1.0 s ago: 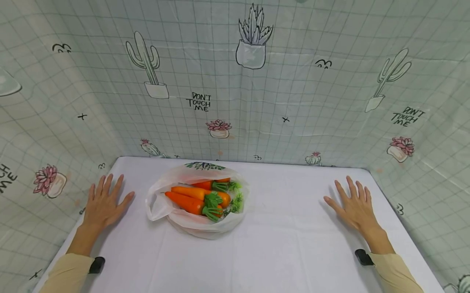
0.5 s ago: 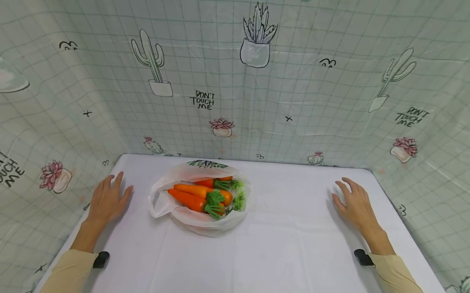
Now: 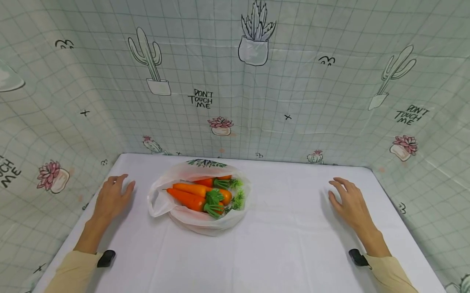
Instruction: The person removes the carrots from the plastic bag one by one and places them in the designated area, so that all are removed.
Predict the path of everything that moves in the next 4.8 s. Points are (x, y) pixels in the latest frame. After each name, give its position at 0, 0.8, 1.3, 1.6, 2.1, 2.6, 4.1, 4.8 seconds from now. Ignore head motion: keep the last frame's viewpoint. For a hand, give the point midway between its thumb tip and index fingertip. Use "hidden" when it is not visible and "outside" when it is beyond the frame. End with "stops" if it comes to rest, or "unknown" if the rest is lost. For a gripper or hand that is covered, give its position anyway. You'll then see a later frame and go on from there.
left hand: (133, 180) (147, 177) (153, 182) (154, 186) (157, 197) (168, 200) (169, 203) (168, 206)
right hand: (331, 187) (314, 186) (302, 187) (295, 187) (282, 186) (265, 184) (217, 184) (199, 192)

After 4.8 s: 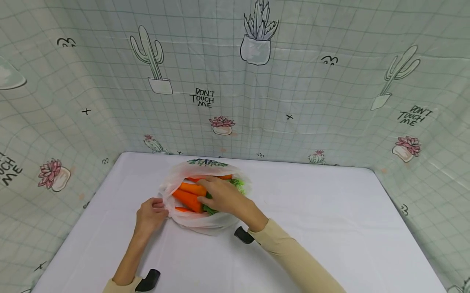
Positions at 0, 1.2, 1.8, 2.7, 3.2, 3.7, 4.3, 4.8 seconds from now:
dark orange carrot with green stalks: (189, 200) (186, 200) (193, 197) (205, 184) (218, 168) (237, 155) (262, 159) (271, 166)
left hand: (168, 205) (165, 191) (167, 183) stops
right hand: (200, 191) (198, 203) (204, 199) (215, 190) (226, 175) (243, 164) (265, 167) (274, 174)

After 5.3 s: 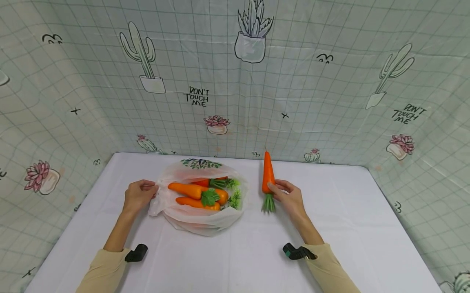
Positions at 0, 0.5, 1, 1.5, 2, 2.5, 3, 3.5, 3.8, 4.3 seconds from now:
dark orange carrot with green stalks: (268, 175) (266, 183) stops
left hand: (160, 186) (160, 186) (160, 186) (159, 185) (175, 190) (194, 206) (200, 218) (201, 225) (202, 228) (200, 232)
right hand: (272, 182) (271, 188) (269, 191) (272, 190) (274, 188) (268, 181) (254, 178) (243, 176) (234, 177) (219, 185)

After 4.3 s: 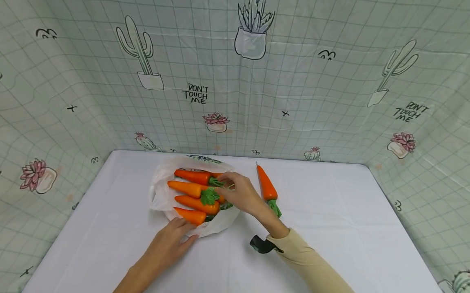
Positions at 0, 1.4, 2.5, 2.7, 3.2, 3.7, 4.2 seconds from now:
orange carrot with leafy top: (192, 216) (191, 216) (187, 214) (186, 213) (182, 213) (181, 212) (181, 203)
left hand: (200, 231) (189, 225) (174, 209) (173, 210) (171, 213) stops
right hand: (218, 184) (194, 212) (190, 212) (191, 213) (187, 212) (187, 213) (190, 208)

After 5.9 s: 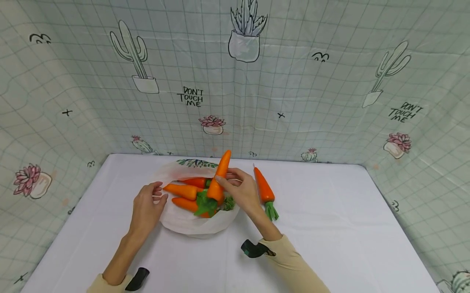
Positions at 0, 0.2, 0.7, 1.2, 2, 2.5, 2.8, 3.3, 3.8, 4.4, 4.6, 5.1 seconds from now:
orange carrot with leafy top: (220, 177) (224, 176) (232, 174) (240, 173) (260, 172) (276, 174) (283, 174) (284, 180) (280, 186) (276, 190) stops
left hand: (168, 188) (167, 187) (163, 186) (161, 184) (163, 180) (166, 182) (166, 184) stops
right hand: (223, 174) (227, 173) (235, 171) (243, 170) (264, 170) (279, 171) (286, 171) (287, 176) (282, 183) (279, 185) (280, 184) (273, 179)

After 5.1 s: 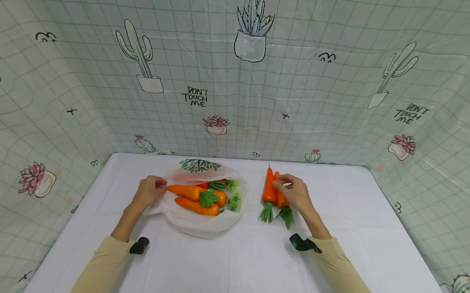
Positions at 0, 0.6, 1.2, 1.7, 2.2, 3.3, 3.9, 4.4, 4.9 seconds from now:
orange carrot with leafy top: (187, 191) (187, 191) (187, 191) (187, 191) (187, 191) (197, 190) (207, 182) (221, 176) (237, 171)
left hand: (170, 186) (169, 186) (170, 186) (171, 186) (171, 187) (171, 187) (171, 186) (176, 189) (184, 196)
right hand: (277, 180) (250, 172) (225, 171) (207, 175) (195, 186) (204, 189) (219, 186) (232, 181) (247, 178)

